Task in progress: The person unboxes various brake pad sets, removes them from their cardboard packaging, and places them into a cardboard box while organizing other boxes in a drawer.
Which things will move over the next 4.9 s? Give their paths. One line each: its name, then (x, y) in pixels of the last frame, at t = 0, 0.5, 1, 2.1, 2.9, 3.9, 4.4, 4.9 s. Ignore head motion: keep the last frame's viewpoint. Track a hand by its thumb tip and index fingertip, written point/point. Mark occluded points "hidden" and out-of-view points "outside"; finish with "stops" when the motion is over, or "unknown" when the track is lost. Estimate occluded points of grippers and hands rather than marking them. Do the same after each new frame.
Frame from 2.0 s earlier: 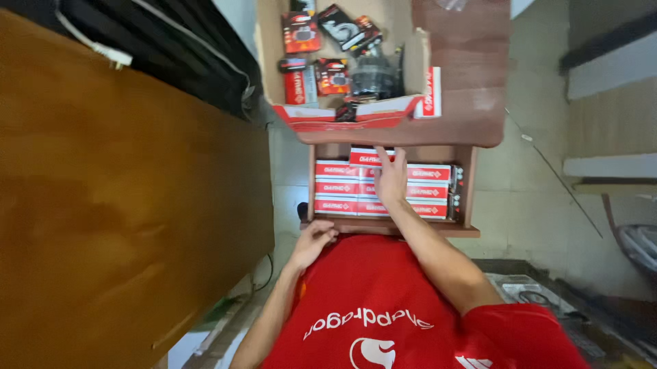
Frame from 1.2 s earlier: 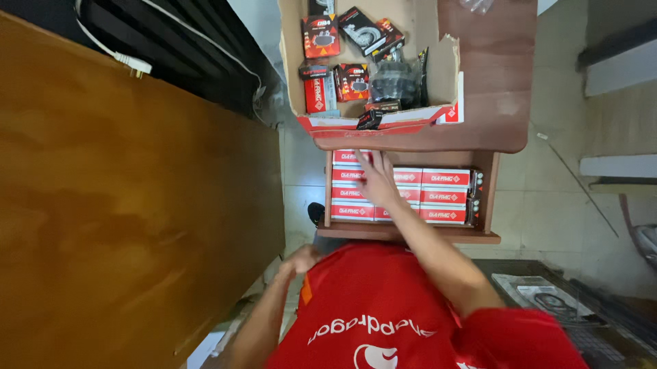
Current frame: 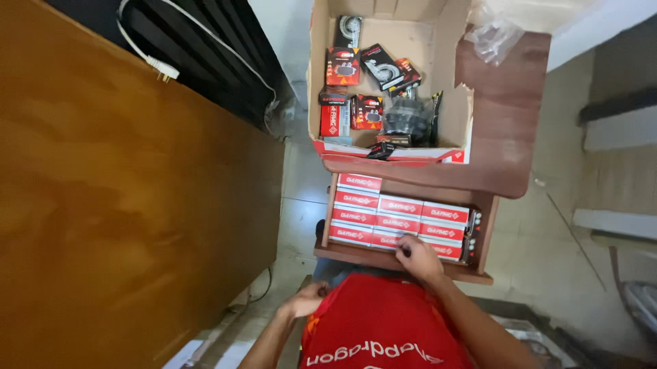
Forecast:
black brake pad box: (333, 98) (333, 98) (333, 98) (333, 98) (333, 98) (379, 110) (440, 184) (494, 212)
left hand: (339, 301)/(334, 300) (311, 279)/(310, 272) (319, 268)/(323, 266) (317, 274)/(311, 284) (356, 261)/(348, 262) (284, 222)/(289, 218) (396, 178)/(456, 212) (504, 250)/(471, 194)
right hand: (399, 252)/(399, 247) (396, 251)/(400, 246) (394, 249)/(400, 247) (396, 247)/(400, 243) (411, 164)/(402, 154) (403, 95)/(405, 89) (473, 160)/(462, 138) (563, 210)/(526, 150)

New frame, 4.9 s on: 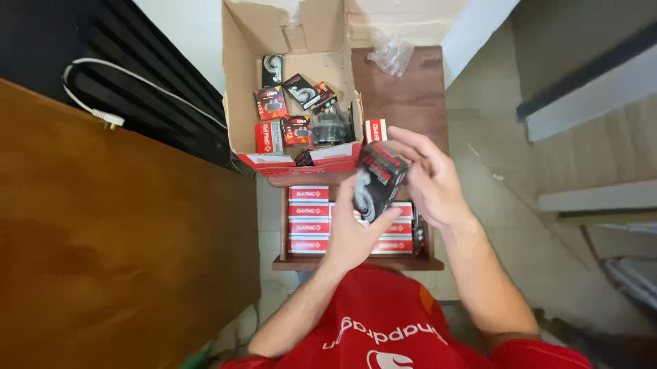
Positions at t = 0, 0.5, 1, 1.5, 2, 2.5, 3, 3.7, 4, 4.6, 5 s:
black brake pad box: (378, 182) (339, 199) (322, 211) (317, 215) (323, 221) (325, 216) (329, 222) (343, 232) (341, 232) (340, 233) (339, 243)
left hand: (397, 214)/(367, 174) (347, 232)/(322, 171) (319, 231)/(308, 182) (319, 234)/(306, 183) (317, 237)/(310, 190) (322, 238)/(314, 189) (326, 237)/(324, 192) (333, 246)/(336, 204) (330, 248)/(337, 206) (352, 259)/(330, 227) (348, 269)/(330, 236)
right hand: (414, 166)/(394, 129) (354, 201)/(357, 167) (331, 205)/(334, 187) (344, 202)/(333, 203) (350, 216)/(336, 199) (361, 204)/(349, 190) (355, 204)/(345, 199) (367, 224)/(365, 215) (370, 221)/(367, 216) (357, 227)/(361, 212) (358, 225)/(354, 226)

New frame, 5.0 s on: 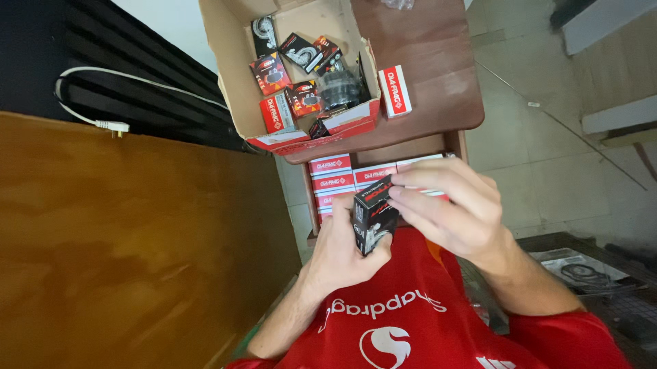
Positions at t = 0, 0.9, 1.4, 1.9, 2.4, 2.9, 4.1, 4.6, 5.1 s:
black brake pad box: (376, 215) (375, 218) (375, 213) (370, 221) (371, 226) (383, 231) (375, 227) (342, 222) (349, 226)
left hand: (388, 239)/(363, 208) (389, 242)/(379, 197) (381, 228)/(379, 198) (368, 208)/(376, 203) (391, 229)/(378, 202) (398, 249)/(375, 211) (386, 235)/(372, 216) (365, 220)/(367, 206) (352, 241)/(366, 212)
right hand: (395, 195)/(392, 197) (383, 217)/(401, 216) (390, 201)/(384, 206) (385, 233)/(371, 226) (390, 211)/(383, 212) (390, 195)/(380, 192) (391, 209)/(388, 199) (372, 191)/(361, 202) (374, 234)/(367, 209)

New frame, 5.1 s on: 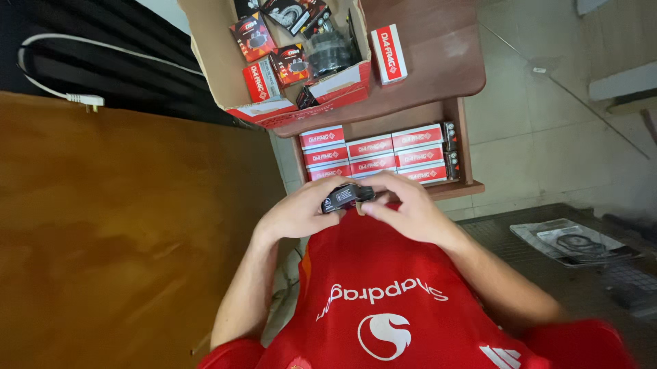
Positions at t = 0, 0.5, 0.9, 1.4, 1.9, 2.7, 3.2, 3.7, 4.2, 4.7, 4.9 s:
black brake pad box: (339, 201) (333, 208) (338, 215) (343, 213) (346, 216) (359, 211) (360, 218) (381, 213) (365, 204) (358, 203) (358, 204)
pair of dark brake pads: (363, 193) (369, 193) (375, 192) (374, 178) (369, 170) (394, 162) (413, 148) (409, 149) (400, 151) (410, 151) (413, 150)
left hand: (343, 216)/(357, 185) (347, 220)/(357, 202) (352, 215)/(361, 202) (354, 205)/(365, 191) (341, 184)/(367, 188) (374, 225)/(374, 180) (364, 217)/(372, 191) (392, 228)/(392, 188) (370, 203)/(368, 172) (359, 204)/(365, 170) (358, 206)/(363, 173)
right hand: (365, 208)/(358, 183) (388, 187)/(384, 178) (382, 192)/(378, 181) (378, 174)/(372, 167) (372, 163)/(363, 154) (406, 151)/(396, 126) (429, 120)/(391, 119) (414, 135)/(403, 117) (425, 125)/(392, 117) (454, 121)/(398, 109) (452, 127)/(405, 112)

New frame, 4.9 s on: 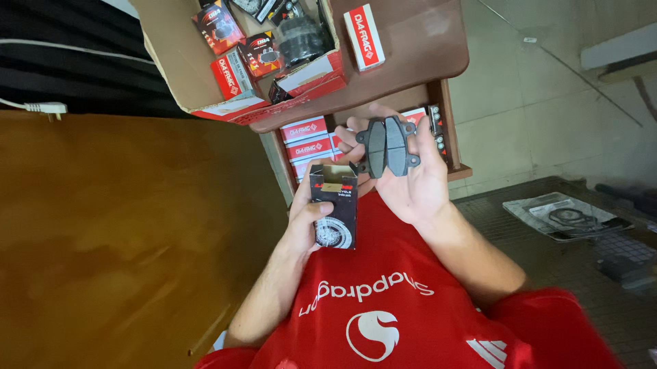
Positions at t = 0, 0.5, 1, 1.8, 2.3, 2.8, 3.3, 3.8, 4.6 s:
black brake pad box: (334, 206) (357, 225) (356, 231) (338, 215) (345, 219) (343, 228) (335, 240) (344, 237) (345, 235)
pair of dark brake pads: (387, 148) (385, 158) (387, 169) (395, 159) (373, 180) (362, 197) (365, 204) (350, 206) (354, 209)
left hand: (333, 209)/(339, 172) (357, 240)/(354, 204) (358, 245)/(354, 209) (352, 227)/(340, 194) (358, 231)/(343, 193) (357, 232)/(341, 208) (345, 236)/(352, 214) (345, 238)/(329, 213) (355, 240)/(336, 210)
right hand: (426, 121)/(376, 107) (382, 171)/(373, 116) (379, 189)/(375, 131) (395, 151)/(400, 125) (376, 185)/(401, 154) (364, 201)/(384, 171) (368, 202)/(379, 176) (354, 207)/(370, 178) (356, 216)/(362, 184)

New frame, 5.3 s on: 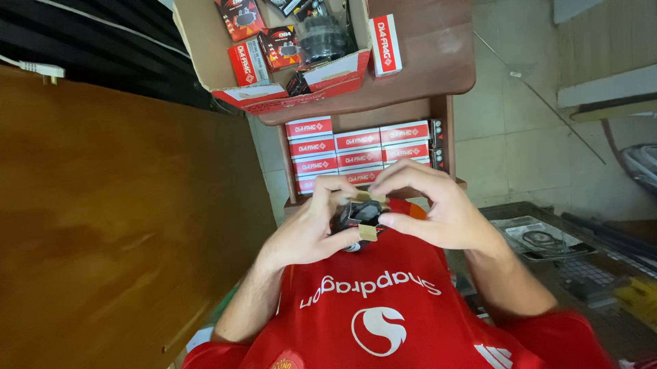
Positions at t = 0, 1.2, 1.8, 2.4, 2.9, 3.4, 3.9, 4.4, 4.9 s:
black brake pad box: (359, 220) (358, 229) (355, 210) (354, 203) (356, 203) (354, 205) (359, 209) (360, 203) (356, 202)
left hand: (365, 232)/(355, 195) (357, 236)/(373, 184) (347, 200)/(364, 177) (349, 174)/(352, 167) (364, 191)/(362, 167) (353, 172)/(362, 173) (361, 177)/(369, 174) (366, 186)/(375, 176) (357, 180)/(370, 170)
right hand: (379, 219)/(372, 196) (377, 234)/(377, 219) (369, 208)/(368, 198) (358, 179)/(368, 161) (360, 187)/(360, 171) (357, 201)/(360, 196) (374, 186)/(371, 179) (367, 200)/(367, 177) (363, 192)/(359, 187)

